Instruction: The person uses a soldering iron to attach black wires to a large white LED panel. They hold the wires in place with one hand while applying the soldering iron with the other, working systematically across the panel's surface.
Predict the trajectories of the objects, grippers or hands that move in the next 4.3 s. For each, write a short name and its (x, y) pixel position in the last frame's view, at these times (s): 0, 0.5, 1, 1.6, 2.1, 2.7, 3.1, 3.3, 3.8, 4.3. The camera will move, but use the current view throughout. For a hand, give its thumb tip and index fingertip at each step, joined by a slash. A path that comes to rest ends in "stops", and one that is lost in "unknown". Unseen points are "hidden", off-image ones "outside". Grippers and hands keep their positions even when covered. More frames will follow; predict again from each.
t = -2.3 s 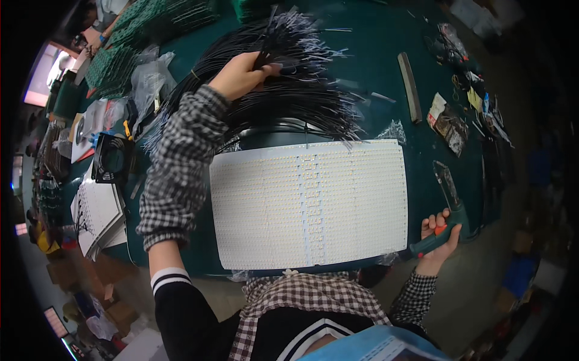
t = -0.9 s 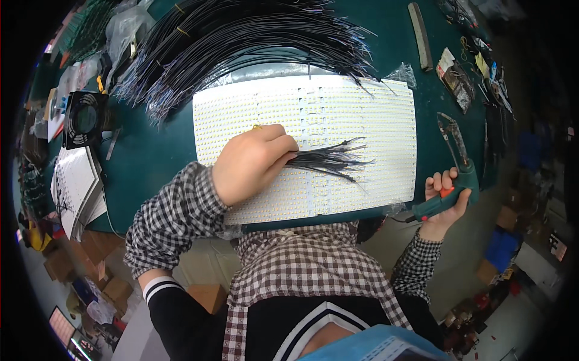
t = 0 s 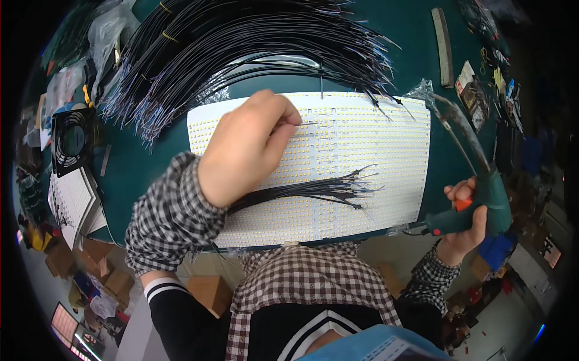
green soldering gun: (487, 183) (441, 171) (421, 176) (410, 178) (403, 180) (400, 179) (407, 180) (414, 177) (415, 177) (407, 179)
left hand: (290, 126)/(290, 118) (310, 116)/(306, 111) stops
right hand: (482, 211)/(468, 175) (440, 203)/(428, 169) (414, 209)/(408, 176) (398, 210)/(394, 187) (381, 213)/(393, 182) (379, 213)/(393, 181) (385, 212)/(394, 185) (395, 209)/(397, 183) (400, 208)/(397, 181) (383, 212)/(393, 187)

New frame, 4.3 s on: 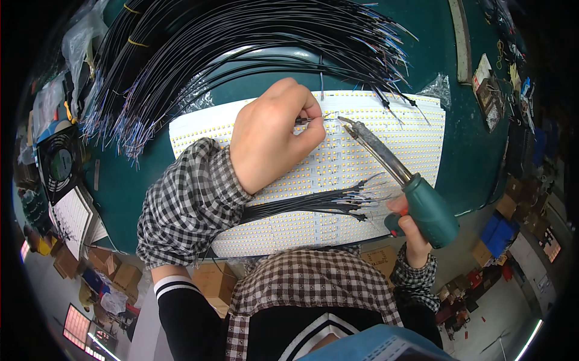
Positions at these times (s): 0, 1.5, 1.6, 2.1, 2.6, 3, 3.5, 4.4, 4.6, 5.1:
green soldering gun: (415, 185) (434, 190) (439, 189) (443, 202) (440, 196) (428, 196) (417, 199) (405, 199) (409, 200) (420, 200)
black wire lead: (302, 121) (233, 162) stops
black wire lead: hidden hidden (331, 191) (320, 158) (299, 137) (301, 137) (303, 140) (305, 143) stops
left hand: (313, 118)/(309, 115) (316, 157)/(320, 147) (318, 191)/(319, 183) (317, 162)/(314, 149) (310, 136)/(306, 128) (314, 135)/(311, 129) (313, 137)/(310, 133) (313, 139)/(311, 136) (314, 139)/(311, 137) (318, 141)/(316, 136)
right hand: (388, 220)/(400, 192) (415, 228)/(412, 197) (426, 225)/(421, 186) (429, 232)/(424, 194) (427, 231)/(422, 193) (414, 229)/(413, 190) (391, 231)/(403, 202) (380, 231)/(394, 199) (381, 231)/(396, 201) (392, 231)/(405, 201)

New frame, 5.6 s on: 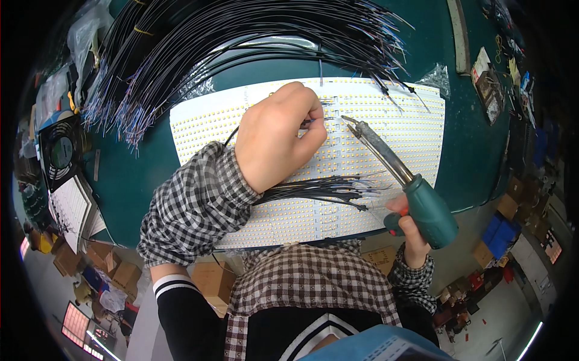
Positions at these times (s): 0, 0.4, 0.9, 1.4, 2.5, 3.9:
green soldering gun: (416, 186) (412, 185) (409, 185) (412, 186) (441, 194) (418, 195)
black wire lead: (305, 125) (305, 124) (305, 126) (304, 126) (224, 124) (224, 124)
black wire lead: hidden hidden hidden hidden (346, 170) (301, 138)
left hand: (315, 120)/(312, 116) (315, 121)/(312, 117) (315, 121)/(312, 117) (313, 122)/(312, 118) (337, 166)/(338, 157) (314, 132)/(311, 128)
right hand: (389, 219)/(401, 190) (386, 218)/(397, 193) (384, 218)/(398, 185) (384, 219)/(398, 187) (425, 226)/(422, 187) (396, 228)/(403, 195)

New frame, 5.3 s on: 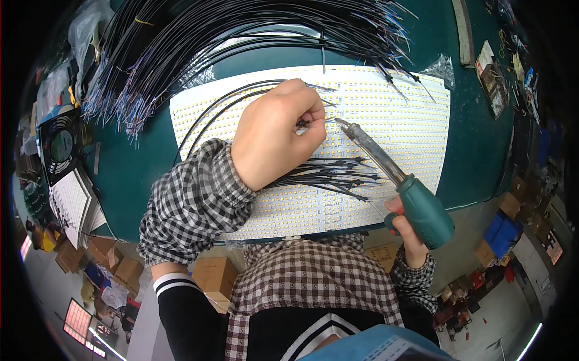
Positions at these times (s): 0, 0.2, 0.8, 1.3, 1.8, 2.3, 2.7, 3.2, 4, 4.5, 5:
green soldering gun: (410, 187) (413, 188) (426, 185) (428, 184) (415, 187) (410, 186) (408, 185) (424, 187) (439, 189) (436, 189) (430, 190)
black wire lead: (302, 124) (302, 124) (305, 124) (309, 121) (312, 122) (312, 122) (312, 122) (311, 121) (295, 113) (295, 113) hidden
black wire lead: hidden hidden hidden hidden hidden hidden hidden hidden (299, 141) (324, 140) (306, 135)
left hand: (315, 123)/(313, 117) (315, 123)/(313, 117) (321, 124)/(318, 116) (321, 121)/(318, 114) (319, 119)/(316, 115) (320, 120)/(317, 114) (319, 120)/(316, 114) (320, 122)/(317, 115) (288, 146)/(291, 140) (312, 141)/(311, 136) (314, 131)/(313, 126)
right hand: (383, 219)/(400, 185) (385, 220)/(401, 187) (409, 217)/(408, 183) (410, 216)/(411, 180) (387, 221)/(402, 190) (384, 219)/(400, 185) (383, 218)/(399, 186) (405, 220)/(404, 192) (422, 221)/(421, 183) (420, 221)/(418, 184) (413, 221)/(413, 184)

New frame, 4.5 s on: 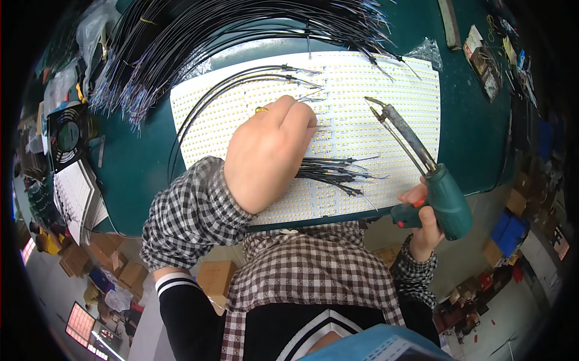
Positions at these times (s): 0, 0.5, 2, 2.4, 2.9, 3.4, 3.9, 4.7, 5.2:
green soldering gun: (437, 176) (431, 178) (407, 182) (405, 182) (413, 182) (419, 178) (418, 178) (413, 182) (407, 181)
black wire lead: (318, 128) (300, 124) (321, 120) (322, 120) (321, 119) (317, 125) (303, 124) (306, 121) (308, 121)
left hand: (306, 130)/(304, 124) (308, 121)/(306, 115) (313, 118)/(311, 113) (313, 118)/(311, 113) (313, 119)/(312, 115) (307, 128)/(309, 124) (312, 118)/(308, 113) stops
right hand: (423, 210)/(419, 174) (415, 210)/(413, 175) (381, 216)/(398, 182) (380, 217)/(397, 183) (385, 218)/(401, 184) (405, 209)/(400, 183) (404, 210)/(399, 183) (386, 216)/(398, 185) (381, 215)/(397, 181)

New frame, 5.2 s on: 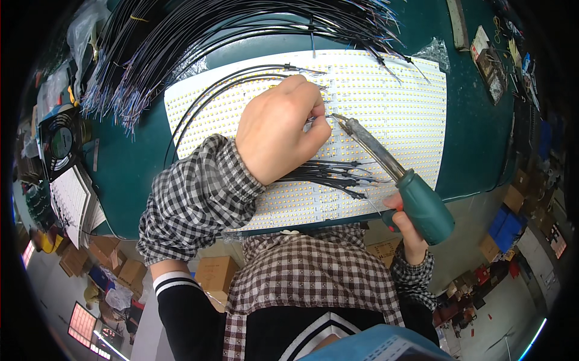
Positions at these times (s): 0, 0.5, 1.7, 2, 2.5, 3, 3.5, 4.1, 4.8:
green soldering gun: (408, 181) (407, 182) (438, 183) (435, 181) (432, 182) (419, 184) (407, 185) stops
black wire lead: (309, 122) (310, 122) (322, 108) stops
black wire lead: hidden hidden (297, 133) (313, 127) (316, 125) (300, 131) (320, 126) stops
left hand: (313, 117)/(310, 112) (314, 117)/(311, 112) (296, 147)/(293, 138) (305, 129)/(303, 122) (305, 127)/(302, 123) stops
right hand: (382, 215)/(398, 181) (381, 216)/(398, 182) (422, 217)/(421, 178) (421, 215)/(419, 176) (415, 215)/(412, 179) (402, 220)/(401, 184) (380, 218)/(397, 186) stops

